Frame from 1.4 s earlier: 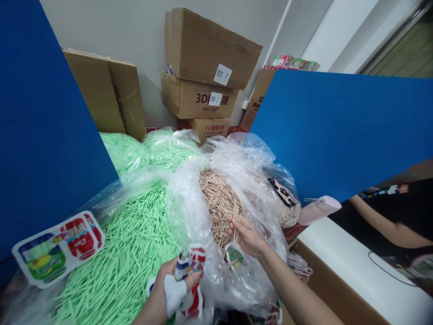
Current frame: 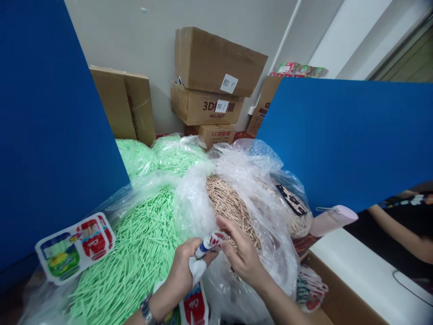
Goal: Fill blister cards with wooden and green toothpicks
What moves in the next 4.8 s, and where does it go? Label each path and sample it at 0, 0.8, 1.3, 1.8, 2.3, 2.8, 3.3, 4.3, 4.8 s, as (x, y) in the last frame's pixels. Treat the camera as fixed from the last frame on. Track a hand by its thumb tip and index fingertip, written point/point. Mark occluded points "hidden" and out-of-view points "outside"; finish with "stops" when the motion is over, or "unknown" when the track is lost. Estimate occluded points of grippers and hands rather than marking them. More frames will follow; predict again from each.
red and green printed blister card: (210, 245) (152, 307) (129, 279) (131, 271) (137, 263) (142, 261) (140, 263) (143, 263) (145, 255)
bunch of green toothpicks: hidden hidden hidden (175, 244) (174, 238) (160, 229) (153, 235) (154, 243) hidden
left hand: (213, 251)/(206, 261) (142, 318)/outside (127, 292)/(117, 308) (129, 284)/(122, 298) (136, 276)/(130, 290) (141, 272)/(138, 281) (141, 270)/(140, 276) (142, 270)/(145, 269) (143, 270)/(142, 266)
right hand: (218, 243)/(213, 222) (168, 279)/(163, 278) (168, 265)/(176, 262) (174, 246)/(173, 253) (174, 228)/(172, 230) (154, 232)/(146, 243) (147, 241)/(138, 248) (149, 245)/(148, 230) (154, 233)/(150, 213)

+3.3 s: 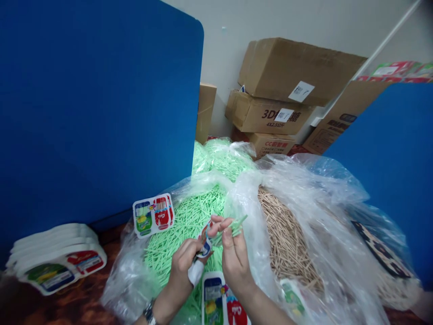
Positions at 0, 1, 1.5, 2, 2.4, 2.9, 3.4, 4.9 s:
red and green printed blister card: (205, 246) (210, 247) (211, 240) (211, 241) (206, 256) (205, 252) (207, 242) (152, 220)
bunch of green toothpicks: (231, 227) (223, 234) hidden hidden hidden hidden hidden hidden
left hand: (205, 252)/(205, 257) (209, 252)/(212, 253) (208, 253)/(211, 249) (208, 254)/(209, 251) (208, 259)/(211, 255) (210, 257)/(205, 265) (205, 248)/(199, 246) (148, 214)/(137, 207)
right hand: (227, 229)/(217, 232) (221, 234)/(215, 220) (231, 225)/(221, 206) (228, 227)/(216, 206) (210, 248)/(204, 212) (208, 255)/(198, 225) (217, 240)/(216, 241) (235, 277)/(236, 277)

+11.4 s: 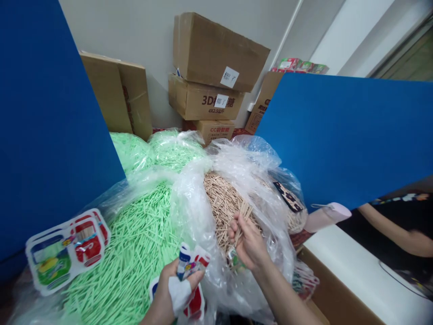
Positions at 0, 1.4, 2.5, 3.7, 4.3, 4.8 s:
red and green printed blister card: (191, 263) (199, 252) (197, 259) (195, 275) (190, 271) (177, 284)
bunch of wooden toothpicks: (242, 220) (216, 233) hidden hidden hidden hidden
left hand: (201, 271)/(196, 273) (204, 255)/(203, 266) (204, 264)/(203, 262) (198, 278)/(200, 273) (198, 276)/(197, 278) (175, 273)/(172, 267)
right hand: (241, 214)/(237, 217) (214, 239)/(207, 237) (247, 246)/(242, 246) (255, 236)/(249, 228) (208, 258)/(202, 242) (190, 265)/(187, 247)

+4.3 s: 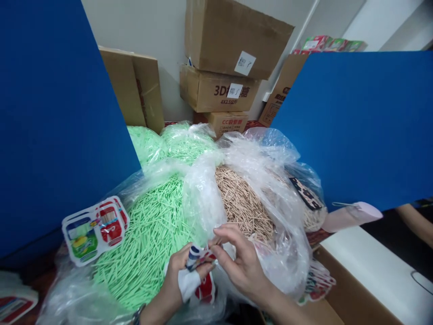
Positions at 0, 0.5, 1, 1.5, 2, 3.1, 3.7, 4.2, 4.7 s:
red and green printed blister card: (202, 258) (191, 268) (158, 305) (147, 270) (149, 256) (158, 247) (158, 257) (161, 255) (160, 249)
bunch of green toothpicks: hidden hidden hidden hidden hidden (186, 220) (153, 243) (169, 229) hidden
left hand: (210, 263)/(208, 265) (188, 259)/(184, 253) (162, 316)/(163, 302) (141, 281)/(126, 301) (144, 268)/(132, 283) (151, 260)/(144, 274) (154, 261)/(148, 272) (158, 261)/(153, 272) (148, 262)/(150, 267)
right hand: (220, 248)/(215, 233) (202, 253)/(199, 236) (155, 311)/(174, 300) (179, 241)/(177, 244) (175, 249)/(182, 247) (183, 214)/(180, 214) (150, 240)/(143, 243) (166, 228)/(157, 235) (166, 229)/(165, 221)

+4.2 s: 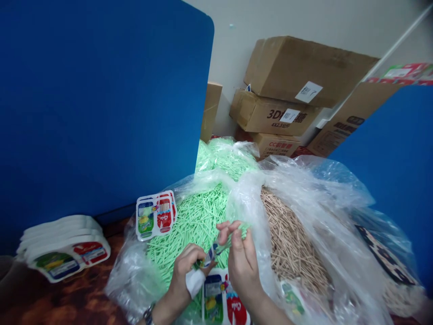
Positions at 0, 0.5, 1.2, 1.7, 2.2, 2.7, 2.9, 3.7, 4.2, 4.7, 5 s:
red and green printed blister card: (208, 255) (210, 249) (205, 247) (181, 236) (154, 216) stops
red and green printed blister card: (225, 299) (225, 299) (225, 299) (225, 299) (225, 299) (230, 276) (231, 289) (238, 275) (242, 279) stops
left hand: (210, 260)/(206, 268) (205, 257)/(206, 262) (201, 251)/(198, 242) (176, 233)/(175, 231) (152, 211)/(135, 201) (221, 290)/(206, 244) (232, 297)/(223, 256) (241, 276)/(231, 276) (245, 281)/(233, 285) (252, 285)/(238, 287) (250, 285)/(239, 288)
right hand: (234, 231)/(223, 235) (226, 232)/(220, 225) (218, 241)/(220, 242) (219, 246)/(216, 241) (233, 276)/(234, 273) (233, 261)/(239, 270) (229, 269)/(230, 275) (288, 260)/(280, 244) (291, 273)/(277, 254) (284, 263)/(278, 260) (290, 264)/(284, 259)

